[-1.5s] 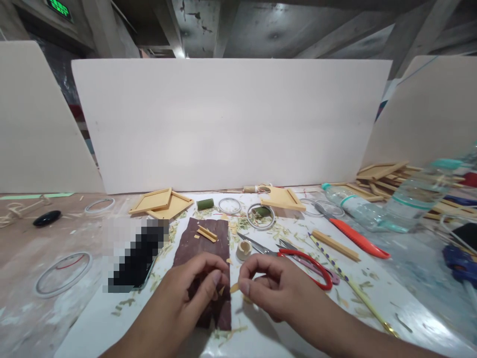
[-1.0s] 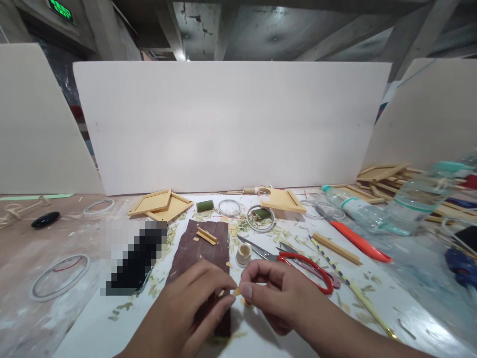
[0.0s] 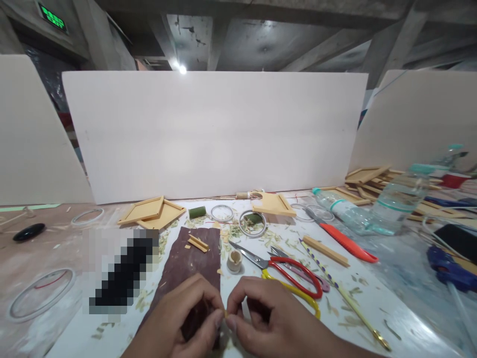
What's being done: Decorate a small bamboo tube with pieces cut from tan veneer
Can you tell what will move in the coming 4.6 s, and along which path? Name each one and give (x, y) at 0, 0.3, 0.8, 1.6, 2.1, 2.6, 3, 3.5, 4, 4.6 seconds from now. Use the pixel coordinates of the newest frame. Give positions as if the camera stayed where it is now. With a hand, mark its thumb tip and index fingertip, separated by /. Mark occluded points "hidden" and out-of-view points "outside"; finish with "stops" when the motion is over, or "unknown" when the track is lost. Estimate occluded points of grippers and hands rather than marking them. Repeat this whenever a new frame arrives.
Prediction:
white tape roll: (253, 223) (253, 223) (253, 223) (254, 224) (256, 217) (253, 210) (255, 216) (253, 222) (251, 254) (273, 335)
small leaf-shaped tan veneer piece: (225, 315) (230, 315) (237, 315) (240, 317) (240, 315) (241, 315) (241, 315) (258, 317) stops
left hand: (223, 311)/(223, 323) (220, 301)/(218, 313) (218, 304)/(219, 315) (227, 302)/(236, 314) (226, 311)/(237, 321) (228, 313)/(237, 326) (222, 297)/(231, 308) (235, 311)/(252, 320) (208, 275)/(222, 249) (216, 292)/(235, 290)
right hand: (233, 323)/(230, 320) (237, 304)/(234, 309) (261, 236)/(257, 239) (259, 235)/(256, 227) (261, 223)/(261, 227) (261, 221)/(264, 222) (261, 225)/(266, 228) (260, 230)/(265, 233) (269, 260)/(260, 258) (249, 281)/(240, 294)

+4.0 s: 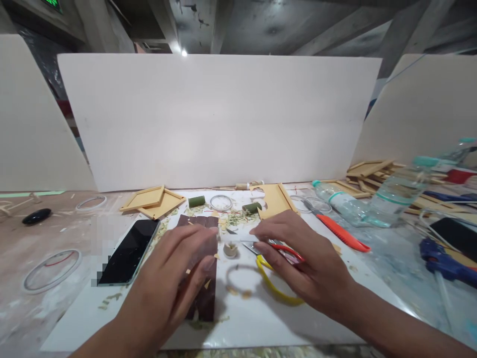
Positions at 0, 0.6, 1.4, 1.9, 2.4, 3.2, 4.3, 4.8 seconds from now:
white tape roll: (243, 237) (259, 306) (249, 282) (245, 292) (245, 294) (277, 326) stops
left hand: (203, 256)/(217, 233) (210, 271)/(227, 270) (219, 281)/(227, 288) (223, 278)/(228, 267) (233, 283)/(229, 290) (231, 270)/(227, 288) (231, 285)/(232, 295) (230, 284)/(231, 290)
right hand: (261, 244)/(252, 241) (241, 262)/(232, 273) (244, 258)/(234, 260) (242, 265)/(231, 267) (244, 284)/(238, 277) (240, 285)/(235, 284) (240, 293)/(236, 294) (241, 283)/(238, 290)

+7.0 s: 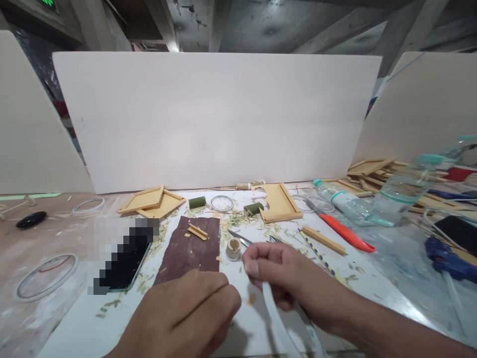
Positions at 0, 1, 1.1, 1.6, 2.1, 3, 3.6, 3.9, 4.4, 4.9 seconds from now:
white tape roll: (291, 320) (300, 268) (294, 272) (298, 263) stops
small leaf-shaped tan veneer piece: (252, 298) (252, 298) (252, 298) (251, 305) (241, 274) (232, 290) (233, 293) stops
small strip of white tape: hidden (227, 275) (227, 275) (226, 276) (225, 276) (229, 282) (234, 290) (235, 290) (235, 291) (233, 286)
right hand: (241, 266)/(250, 273) (270, 244)/(272, 252) (268, 256)/(263, 262) (262, 301)/(255, 303) (240, 279)/(248, 278) (234, 290)/(239, 294) (238, 291)/(239, 298) stops

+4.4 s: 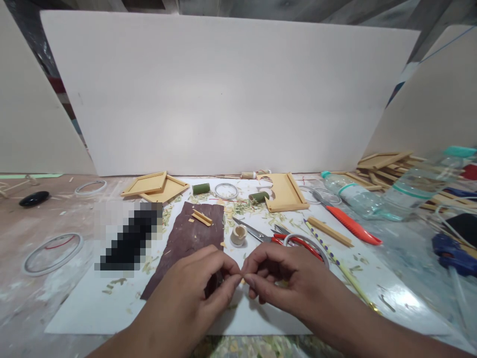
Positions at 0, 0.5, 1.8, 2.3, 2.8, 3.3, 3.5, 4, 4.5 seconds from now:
left hand: (236, 276)/(239, 285) (232, 266)/(239, 276) (231, 264)/(242, 283) (239, 267)/(239, 280) (242, 264)/(242, 285) (242, 271)/(243, 286) (243, 260)/(242, 285) (245, 268)/(238, 281) (246, 273)/(241, 288)
right hand: (243, 277)/(246, 283) (246, 277)/(246, 284) (249, 275)/(253, 283) (249, 273)/(251, 264) (240, 276)/(250, 282) (244, 276)/(247, 273) (249, 274)/(250, 283) (244, 295)/(245, 274) (244, 272)/(251, 287)

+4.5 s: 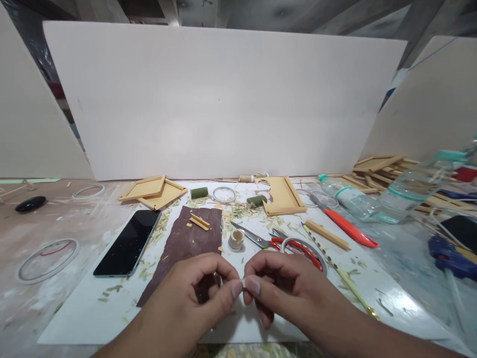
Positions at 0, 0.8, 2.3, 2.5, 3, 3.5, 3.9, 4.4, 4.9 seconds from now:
white tape roll: (303, 257) (303, 257) (313, 264) (312, 275) (282, 287) (288, 312) (293, 314) (295, 315) (304, 333)
left hand: (243, 279)/(238, 294) (244, 280)/(239, 297) (227, 268)/(237, 272) (246, 272)/(247, 267) (261, 298)/(262, 296) unknown
right hand: (240, 278)/(248, 293) (241, 277)/(247, 295) (292, 244)/(284, 249) (289, 245)/(281, 250) (279, 283)/(266, 273) (273, 301)/(264, 293) (265, 295)/(269, 295) (265, 289)/(271, 295) (266, 290)/(276, 294)

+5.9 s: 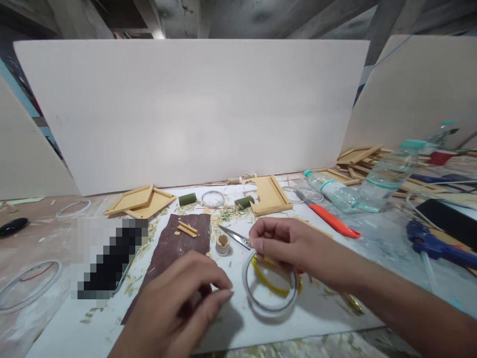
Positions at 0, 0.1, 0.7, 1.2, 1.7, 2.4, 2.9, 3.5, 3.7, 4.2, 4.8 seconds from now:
white tape roll: (271, 282) (277, 268) (273, 276) (270, 273) stops
small leaf-shaped tan veneer piece: (226, 291) (226, 291) hidden hidden hidden hidden (227, 288) (233, 305) (233, 307) stops
small strip of white tape: hidden hidden hidden (235, 312) (237, 283) (239, 260) (239, 283) (232, 311) (233, 311) (233, 312) hidden
right hand: (252, 247)/(256, 252) (258, 247)/(258, 248) (249, 261)/(240, 256) (272, 356)/(237, 332) (267, 312)/(243, 316) (249, 260)/(247, 265) (254, 287)/(246, 286) (249, 313)/(240, 311) stops

